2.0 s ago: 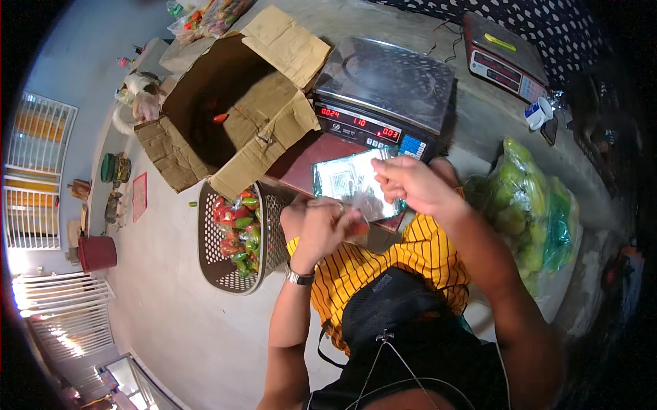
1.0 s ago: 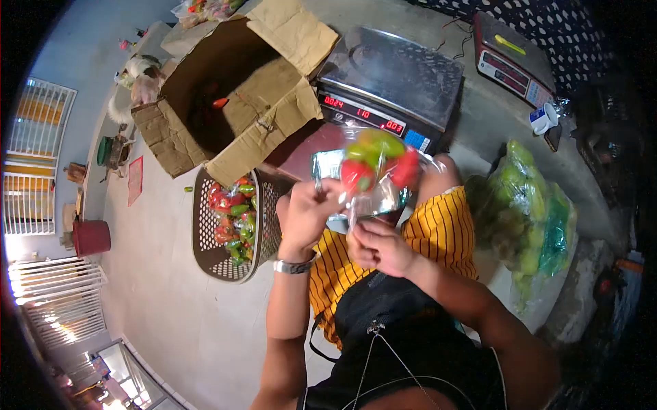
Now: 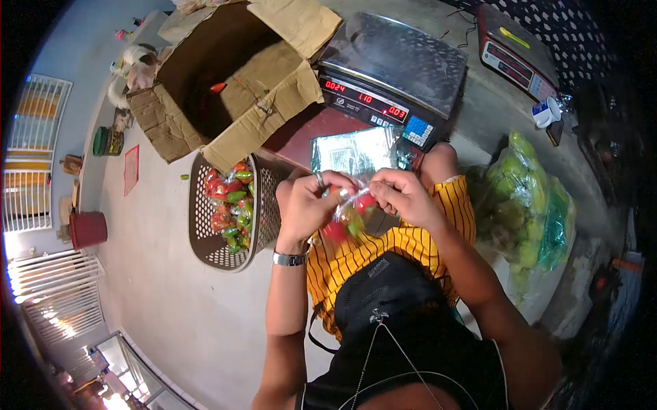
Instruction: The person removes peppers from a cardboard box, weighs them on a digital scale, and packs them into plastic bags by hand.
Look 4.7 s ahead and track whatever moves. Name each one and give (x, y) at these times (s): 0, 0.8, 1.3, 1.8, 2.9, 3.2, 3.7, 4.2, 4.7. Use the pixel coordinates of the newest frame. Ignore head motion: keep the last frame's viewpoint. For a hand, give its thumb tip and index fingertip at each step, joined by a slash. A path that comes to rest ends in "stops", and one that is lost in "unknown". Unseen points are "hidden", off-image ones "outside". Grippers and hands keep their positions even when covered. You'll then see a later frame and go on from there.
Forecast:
clear bag of red and green peppers: (349, 217) (377, 219) (380, 223) (368, 215) (377, 174) (369, 166) stops
left hand: (351, 192)/(351, 189) (369, 198)/(373, 191) (370, 197)/(374, 198) (358, 196)/(361, 192) (369, 174)/(366, 170) (364, 180)/(365, 177) (361, 183)/(361, 179) (364, 187)/(367, 181) (362, 184)/(357, 178)
right hand: (372, 188)/(370, 197) (376, 197)/(372, 186) (379, 188)/(376, 182) (378, 190)/(375, 183) (375, 185)/(375, 168) (379, 184)/(378, 174) (376, 187)/(378, 175) (376, 188)/(378, 179) (372, 184)/(372, 175)

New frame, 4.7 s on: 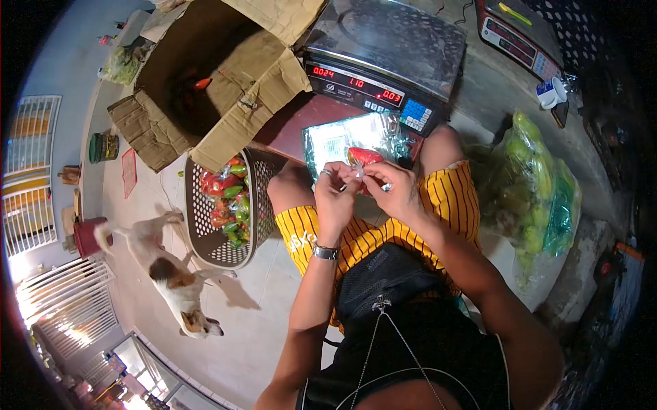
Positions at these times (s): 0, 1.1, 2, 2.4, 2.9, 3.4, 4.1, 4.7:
clear bag of red and green peppers: (363, 161) (363, 167) (363, 165) (364, 169) (360, 170) (356, 227) (232, 195) (232, 195)
left hand: (357, 177)/(351, 171) (363, 180)/(352, 179) (363, 187)/(348, 183) (363, 184)/(348, 181) (362, 183)/(347, 180) (362, 219)/(364, 211) (312, 181)/(305, 177) (331, 172)/(322, 163)
right hand: (367, 177)/(367, 168) (378, 178)/(380, 173) (373, 177)/(384, 177) (376, 179)/(377, 172) (373, 180)/(374, 167) (355, 202)/(353, 198) (386, 159)/(373, 155) (380, 157)/(371, 148)

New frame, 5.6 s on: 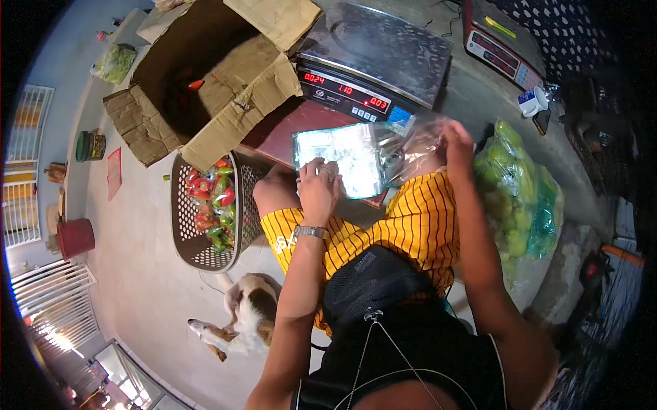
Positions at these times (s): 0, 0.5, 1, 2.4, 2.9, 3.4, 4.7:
clear plastic bag: (413, 147) (439, 121) (385, 167) (327, 171) (319, 188) (348, 185) (337, 194)
left hand: (337, 179)/(329, 171) (409, 148)/(382, 108) (368, 156)/(358, 145) (298, 175)/(299, 175) (303, 169)/(298, 178) (326, 182)/(319, 185) (311, 178)/(308, 171)
right hand: (439, 128)/(439, 127) (451, 120)/(443, 113) (388, 139)/(383, 135) (305, 136)/(314, 130) (310, 174)/(320, 164) (345, 172)/(355, 173) (347, 189)/(344, 180)

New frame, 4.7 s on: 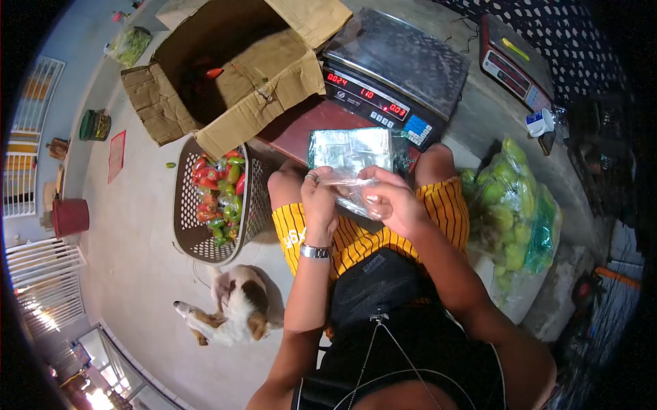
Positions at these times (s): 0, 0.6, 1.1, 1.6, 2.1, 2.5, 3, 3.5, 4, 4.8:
clear plastic bag: (355, 193) (344, 190) (344, 161) (341, 159) (319, 152) (316, 154) (313, 156) (335, 149) (355, 160) (355, 160)
yellow-green pepper with orange blush: hidden hidden hidden hidden hidden hidden hidden (226, 35) (409, 34) (401, 47)
green pepper: hidden hidden hidden hidden hidden hidden hidden (221, 46) (410, 46) (407, 62)
left hand: (329, 175)/(327, 168) (324, 166)/(318, 161) (325, 174)/(328, 145) (313, 159)/(307, 144) (309, 153)/(307, 138) (303, 146)/(301, 136) (304, 150)/(303, 146) (309, 154)/(308, 149) (323, 161)/(327, 149) (327, 163)/(329, 151)
right hand: (367, 188)/(364, 179) (348, 200)/(346, 184) (363, 169)/(350, 158) (315, 126)/(314, 112) (200, 78)/(197, 76) (204, 82)/(200, 83) (204, 81)/(203, 81) (220, 47)/(215, 39) (407, 55)/(398, 24) (401, 73)/(390, 43)

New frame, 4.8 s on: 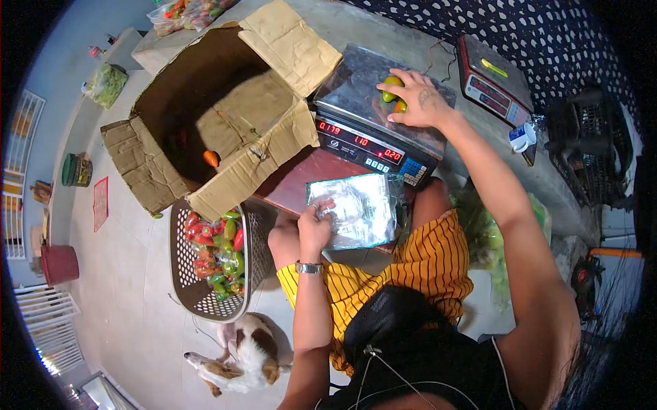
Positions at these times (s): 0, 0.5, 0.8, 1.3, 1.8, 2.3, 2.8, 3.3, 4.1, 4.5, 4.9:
clear plastic bag: (354, 209) (353, 209) (353, 209) (352, 210) (348, 210) (358, 186) (353, 208) (357, 208) (355, 209) (346, 205) (359, 205)
green pepper: (400, 106) (400, 106) (403, 107) (403, 107) (279, 114) (232, 108) stops
round red-orange pepper: hidden hidden hidden (417, 89) (419, 93) (419, 93) (419, 93) (419, 93) (419, 91) (418, 111) (361, 198)
small pointed orange pepper: (210, 158) (210, 158) (210, 158) (210, 158) (210, 158) (295, 131) (398, 112) (403, 114) (401, 111) (401, 109) (350, 202)
left hand: (327, 216)/(328, 202) (327, 215)/(328, 203) (328, 216)/(329, 203) (325, 217)/(326, 205) (324, 220)/(327, 209) (329, 216)/(328, 206) (334, 216)/(336, 207) (337, 216)/(338, 208) (336, 216)/(338, 209) (324, 206)/(312, 197) (348, 214)/(340, 186)
right hand: (394, 117)/(381, 86) (393, 116)/(381, 85) (391, 101)/(386, 71) (404, 76)/(415, 73) (273, 125)/(288, 118) (203, 164)/(200, 154) (388, 114)/(399, 100) (413, 116)/(431, 103) (398, 119)/(404, 84) (398, 123)/(398, 114) (356, 212)/(353, 191)

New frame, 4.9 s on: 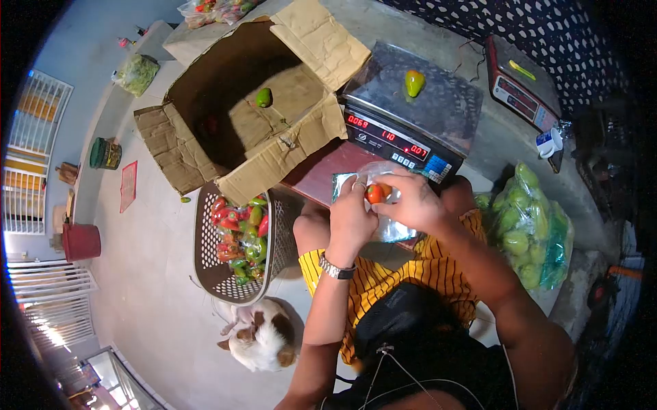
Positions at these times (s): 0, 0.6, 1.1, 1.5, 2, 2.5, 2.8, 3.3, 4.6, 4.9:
clear plastic bag: (382, 197) (386, 202) (389, 201) (425, 233) (409, 214) (414, 240) (394, 257) (371, 283) (378, 257) (421, 252)
yellow-green pepper with orange blush: (414, 83) (403, 109) (388, 198) (391, 211) (396, 230) (411, 272) (384, 264) (369, 282) (374, 269) (411, 240)
small pointed orange pepper: (374, 194) (379, 188) (402, 199) (398, 221) (390, 254) (399, 258) (404, 260) hidden hidden (435, 276)
left hand: (371, 205)/(364, 177) (376, 202)/(358, 167) (363, 201)/(348, 194) (428, 190)/(419, 184) (401, 221)/(379, 174) (421, 254)/(421, 248) (388, 239)/(393, 251) (396, 258)/(394, 265) (371, 245)/(366, 252) (395, 245)/(397, 246)
right hand: (378, 204)/(377, 183) (394, 109)/(392, 100) (414, 202)/(423, 183) (426, 197)/(432, 183) (394, 188)/(392, 204) (401, 210)/(392, 206) (474, 143)/(466, 162) (400, 259)/(411, 251) (411, 215)/(411, 225) (404, 246)/(399, 261)

